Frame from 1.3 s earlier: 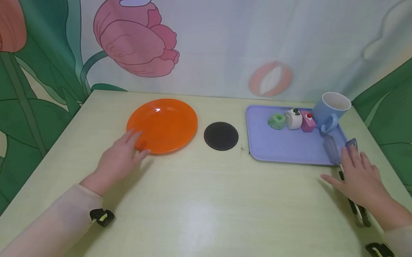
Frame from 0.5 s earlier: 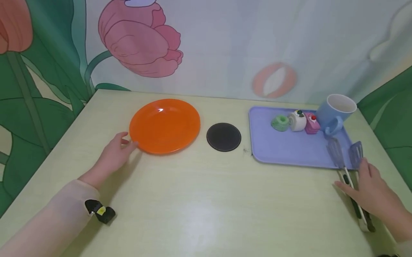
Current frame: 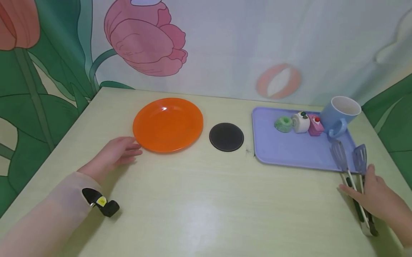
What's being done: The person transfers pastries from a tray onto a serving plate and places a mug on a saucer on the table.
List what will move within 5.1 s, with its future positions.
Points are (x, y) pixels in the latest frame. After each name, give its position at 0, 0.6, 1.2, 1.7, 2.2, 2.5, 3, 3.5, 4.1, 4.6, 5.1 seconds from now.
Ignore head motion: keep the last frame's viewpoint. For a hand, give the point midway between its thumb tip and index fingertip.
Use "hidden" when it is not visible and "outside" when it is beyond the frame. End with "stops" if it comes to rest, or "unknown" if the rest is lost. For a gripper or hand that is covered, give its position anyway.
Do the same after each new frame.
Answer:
metal kitchen tongs: (356, 184) (356, 184) (356, 183) (361, 169) (361, 169) (359, 165) (348, 162) (337, 157) (329, 155) (325, 154) (323, 150)
right hand: (346, 171) (346, 172) (345, 177) (352, 171) (353, 173) (350, 171) (339, 167) (331, 162) (323, 158) (318, 157) (315, 154)

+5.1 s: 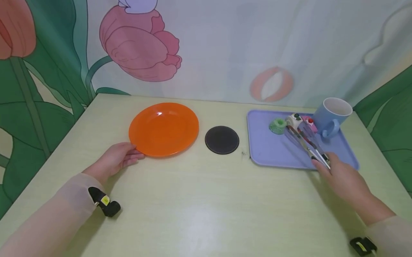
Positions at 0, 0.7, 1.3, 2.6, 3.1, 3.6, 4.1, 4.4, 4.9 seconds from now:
metal kitchen tongs: (316, 151) (309, 149) (307, 147) (302, 147) (301, 146) (300, 146) (298, 143) stops
right hand: (310, 155) (303, 153) (301, 150) (296, 150) (296, 149) (295, 147) (293, 146) stops

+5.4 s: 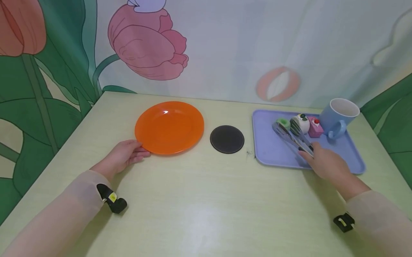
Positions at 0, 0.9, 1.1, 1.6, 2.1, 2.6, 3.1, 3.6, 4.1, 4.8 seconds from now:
metal kitchen tongs: (304, 144) (305, 144) (304, 144) (303, 143) (302, 144) (301, 143) (299, 143) (298, 142) (295, 142) (289, 142)
green ring-shaped pastry: (282, 126) (283, 124) (282, 124) (281, 123) (280, 124) (278, 124) (277, 124) (276, 123) (271, 123) (265, 123)
right hand: (298, 146) (299, 146) (298, 146) (298, 146) (297, 146) (296, 145) (294, 146) (293, 145) (289, 146) (284, 146)

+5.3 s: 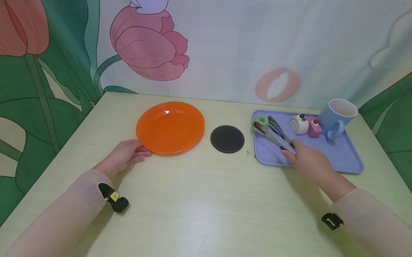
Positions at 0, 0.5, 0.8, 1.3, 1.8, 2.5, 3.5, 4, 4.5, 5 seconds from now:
metal kitchen tongs: (285, 142) (282, 141) (280, 140) (277, 142) (272, 142) (268, 140) (259, 139) (256, 140) (253, 139) (250, 139)
green ring-shaped pastry: (261, 124) (259, 122) (256, 122) (253, 122) (248, 123) (243, 121) (235, 121) (231, 121) (229, 121) (225, 121)
right hand: (281, 147) (278, 146) (277, 145) (274, 145) (271, 146) (266, 144) (258, 143) (255, 143) (253, 143) (249, 142)

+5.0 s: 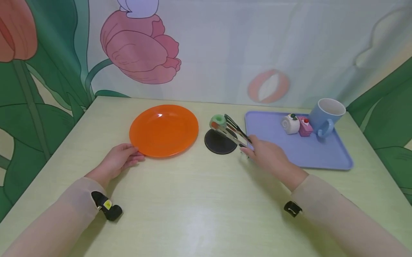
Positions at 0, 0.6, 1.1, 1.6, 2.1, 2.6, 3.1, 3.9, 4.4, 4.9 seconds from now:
metal kitchen tongs: (243, 139) (238, 139) (234, 138) (231, 140) (228, 139) (225, 139) (220, 140) (211, 139) (206, 140) (201, 140)
green ring-shaped pastry: (218, 122) (214, 121) (209, 121) (207, 123) (204, 123) (200, 122) (195, 124) (187, 124) (181, 126) (176, 126)
right hand: (243, 143) (239, 143) (235, 143) (232, 143) (230, 143) (227, 143) (222, 144) (215, 144) (210, 144) (205, 145)

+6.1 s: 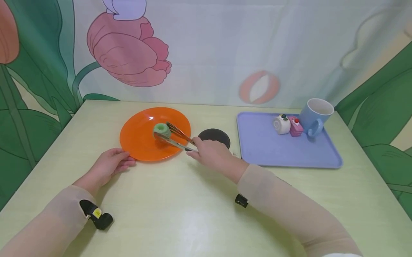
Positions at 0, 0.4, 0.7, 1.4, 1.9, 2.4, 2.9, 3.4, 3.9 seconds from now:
metal kitchen tongs: (187, 143) (185, 144) (182, 145) (176, 146) (168, 147) stops
green ring-shaped pastry: (162, 131) (159, 132) (156, 132) (151, 134) (144, 136) stops
right hand: (193, 148) (190, 147) (188, 148) (183, 150) (176, 151) stops

